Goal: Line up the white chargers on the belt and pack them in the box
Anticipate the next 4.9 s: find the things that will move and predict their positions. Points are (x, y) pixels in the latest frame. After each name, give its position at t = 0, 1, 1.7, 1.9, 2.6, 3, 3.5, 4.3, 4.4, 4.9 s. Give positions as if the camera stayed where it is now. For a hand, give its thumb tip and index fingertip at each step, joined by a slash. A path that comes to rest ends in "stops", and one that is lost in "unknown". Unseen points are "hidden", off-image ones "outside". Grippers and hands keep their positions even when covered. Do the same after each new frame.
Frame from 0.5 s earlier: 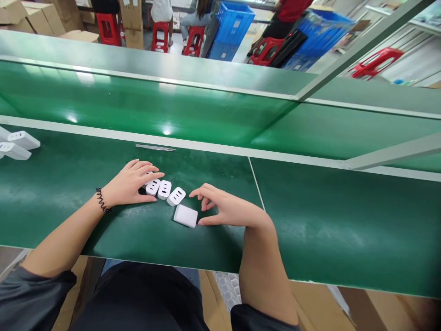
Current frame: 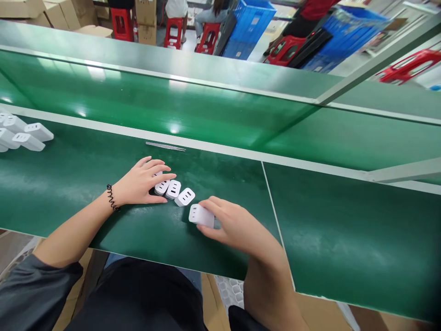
white USB charger: hidden (143, 170) hidden hidden hidden hidden hidden hidden hidden (144, 181)
white USB charger: (158, 176) hidden (155, 176) (155, 178) (144, 176) (136, 174) (143, 175) (152, 176) stops
white USB charger: (162, 187) (165, 184) (164, 183) (164, 182) (152, 178) (146, 182) (152, 182) (162, 182) stops
white USB charger: (173, 189) (174, 196) (171, 197) (173, 197) (162, 184) (160, 184) (165, 185) (172, 187) stops
white USB charger: (185, 197) (188, 197) (184, 198) (184, 200) (173, 188) (178, 188) (185, 188) (182, 191) stops
white USB charger: (201, 215) (201, 200) (192, 205) (191, 207) (183, 192) (189, 193) (196, 194) stops
left hand: (167, 199)/(175, 176) (164, 192)/(182, 189) (163, 194)/(170, 168) (166, 194)/(166, 175) (150, 187)/(158, 173) (134, 192)/(147, 155) (136, 190)/(141, 147) (156, 188)/(157, 160) (157, 188)/(159, 164) (154, 183)/(160, 167)
right hand: (200, 222)/(199, 213) (187, 204)/(183, 187) (173, 210)/(174, 184) (171, 205)/(172, 189) (171, 196)/(175, 177) (151, 191)/(148, 171) (137, 187)/(138, 164) (174, 199)/(179, 169) (182, 203)/(185, 170) (180, 206)/(178, 171)

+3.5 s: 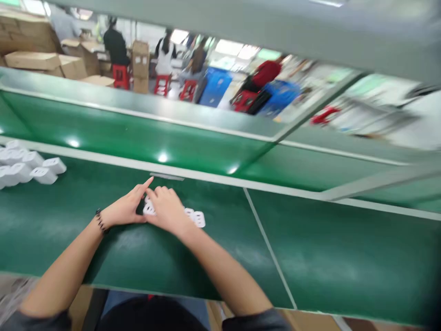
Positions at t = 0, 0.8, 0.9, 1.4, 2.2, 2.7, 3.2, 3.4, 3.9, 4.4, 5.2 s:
white USB charger: hidden hidden hidden (151, 209) (148, 214) (160, 214) (158, 215) stops
white USB charger: (151, 203) (158, 204) (159, 204) (158, 204) (157, 211) (168, 213) (166, 214) stops
white USB charger: (160, 210) (168, 210) (168, 210) (168, 210) (167, 211) (177, 214) stops
white USB charger: (171, 212) (177, 213) (178, 213) (177, 214) (177, 216) (186, 218) stops
white USB charger: (189, 214) (187, 217) (187, 217) (187, 217) (186, 220) (195, 222) (194, 222) (194, 222) (193, 224) (190, 221) (194, 220)
left hand: (145, 218)/(150, 179) (162, 215)/(162, 190) (163, 215)/(164, 193) (160, 211)/(164, 196) (160, 219)/(165, 196) (166, 220)/(171, 203) stops
right hand: (146, 215)/(147, 194) (181, 224)/(182, 197) (187, 228)/(187, 198) (187, 231)/(181, 199) (182, 233)/(177, 205) (181, 229)/(176, 204) (179, 230)/(175, 205) (178, 231)/(174, 205) (178, 231)/(174, 205) (176, 226)/(174, 202) (187, 228)/(181, 202)

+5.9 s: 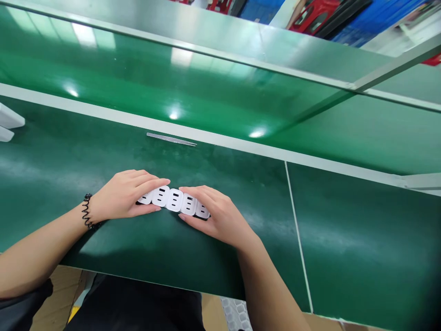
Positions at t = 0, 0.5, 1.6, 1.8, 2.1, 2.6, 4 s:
white USB charger: (145, 198) (133, 191) (134, 190) (134, 191) (133, 192) (129, 209) (127, 210)
white USB charger: (161, 196) (147, 195) (148, 194) (148, 195) (147, 195) (142, 206) (142, 207)
white USB charger: (175, 200) (162, 198) (162, 198) (162, 198) (162, 198) (158, 208) (158, 209)
white USB charger: (189, 205) (177, 202) (176, 202) (177, 202) (176, 201) (172, 212) (201, 217)
white USB charger: (203, 210) (190, 207) (189, 206) (190, 206) (190, 206) (187, 216) (204, 176)
white USB charger: hidden (202, 212) (201, 211) (201, 211) (201, 211) (198, 221) (217, 182)
left hand: (160, 207)/(167, 183) (145, 209)/(160, 178) (135, 206)/(148, 187) (137, 204)/(147, 188) (140, 206)/(152, 186) (144, 215)/(151, 198) (147, 228)/(154, 194)
right hand: (182, 213)/(179, 192) (177, 211)/(176, 192) (178, 210)/(176, 192) (177, 210)/(175, 192) (177, 210)/(175, 191) (175, 220)/(174, 204) (201, 186)/(205, 166)

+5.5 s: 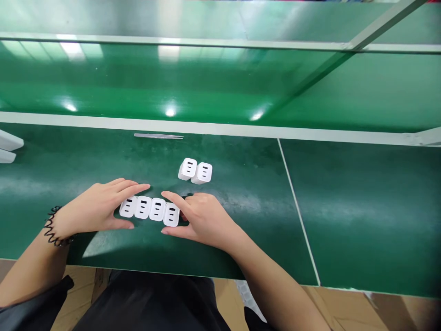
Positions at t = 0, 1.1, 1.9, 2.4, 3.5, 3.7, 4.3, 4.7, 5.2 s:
white USB charger: (127, 206) (141, 196) (143, 198) (143, 197) (140, 195) (140, 195) (141, 196) (144, 200) (157, 206)
white USB charger: (143, 207) (155, 199) (157, 200) (156, 199) (154, 198) (153, 198) (154, 198) (156, 200) (169, 208)
white USB charger: (158, 209) (170, 198) (171, 199) (171, 199) (167, 201) (167, 201) (168, 199) (169, 202) (183, 209)
white USB charger: (172, 214) (183, 201) (185, 201) (184, 202) (181, 205) (182, 205) (181, 204) (181, 204) (195, 211)
left hand: (133, 218)/(148, 187) (151, 209)/(153, 188) (154, 206)/(155, 189) (152, 202)/(154, 187) (153, 203)/(157, 186) (153, 203)/(156, 186) (152, 204)/(154, 185) (153, 215)/(153, 192) (160, 221)/(157, 199)
right hand: (163, 232)/(165, 197) (173, 212)/(177, 193) (175, 207)/(175, 192) (176, 204)/(175, 189) (172, 204)/(175, 190) (172, 205)/(176, 189) (172, 204)/(176, 189) (174, 208)/(174, 193) (186, 220)/(183, 201)

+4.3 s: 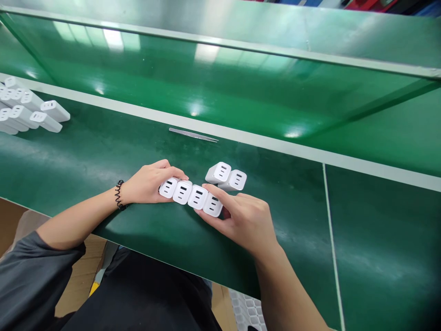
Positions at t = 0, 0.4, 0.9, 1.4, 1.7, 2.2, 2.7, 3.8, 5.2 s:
white USB charger: (168, 188) (169, 192) (181, 200) (186, 181) (190, 173) (191, 174) (191, 174) (190, 176) (188, 172)
white USB charger: (183, 192) (182, 195) (195, 205) stops
white USB charger: (198, 197) (196, 200) (210, 210) (213, 213) stops
white USB charger: (213, 204) (210, 205) (224, 215) (227, 220) stops
white USB charger: (220, 173) (220, 173) (220, 173) (220, 173) (213, 174) (205, 177) (205, 177) (205, 177) (209, 174)
left hand: (178, 198)/(184, 180) (176, 208)/(178, 186) (181, 216)/(183, 194) (184, 193)/(188, 173) (189, 186)/(188, 169) (190, 186)/(188, 167) (190, 186)/(189, 168) (190, 184)/(190, 169) (186, 179)/(191, 164)
right hand: (201, 203)/(206, 189) (199, 207)/(200, 193) (211, 221)/(209, 202) (235, 183)/(238, 163) (213, 179)/(210, 163) (205, 184)/(201, 166) (206, 183)/(200, 164) (205, 183)/(203, 166) (210, 180)/(207, 159)

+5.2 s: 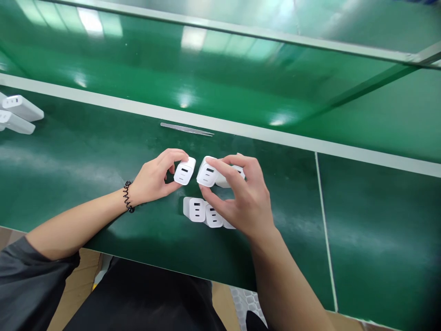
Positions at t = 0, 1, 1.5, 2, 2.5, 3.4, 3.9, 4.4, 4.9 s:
white USB charger: (184, 172) (187, 185) (187, 185) (187, 186) (188, 186) (186, 181) (182, 172) stops
white USB charger: (207, 173) (218, 177) (216, 176) (216, 175) (216, 172) (212, 171) (213, 172) (217, 166) (216, 167)
left hand: (182, 180)/(186, 163) (183, 191)/(200, 178) (184, 191)/(200, 178) (183, 191)/(200, 178) (186, 193)/(201, 179) (195, 200)/(193, 169) (193, 189)/(184, 163) (191, 182)/(188, 159) (189, 181)/(189, 159)
right hand: (209, 179)/(205, 158) (213, 181)/(216, 157) (212, 176)/(218, 162) (208, 177)/(217, 159) (208, 178)/(216, 157) (208, 180)/(216, 161) (208, 179)/(208, 170) (210, 177)/(207, 174) (211, 177)/(206, 181)

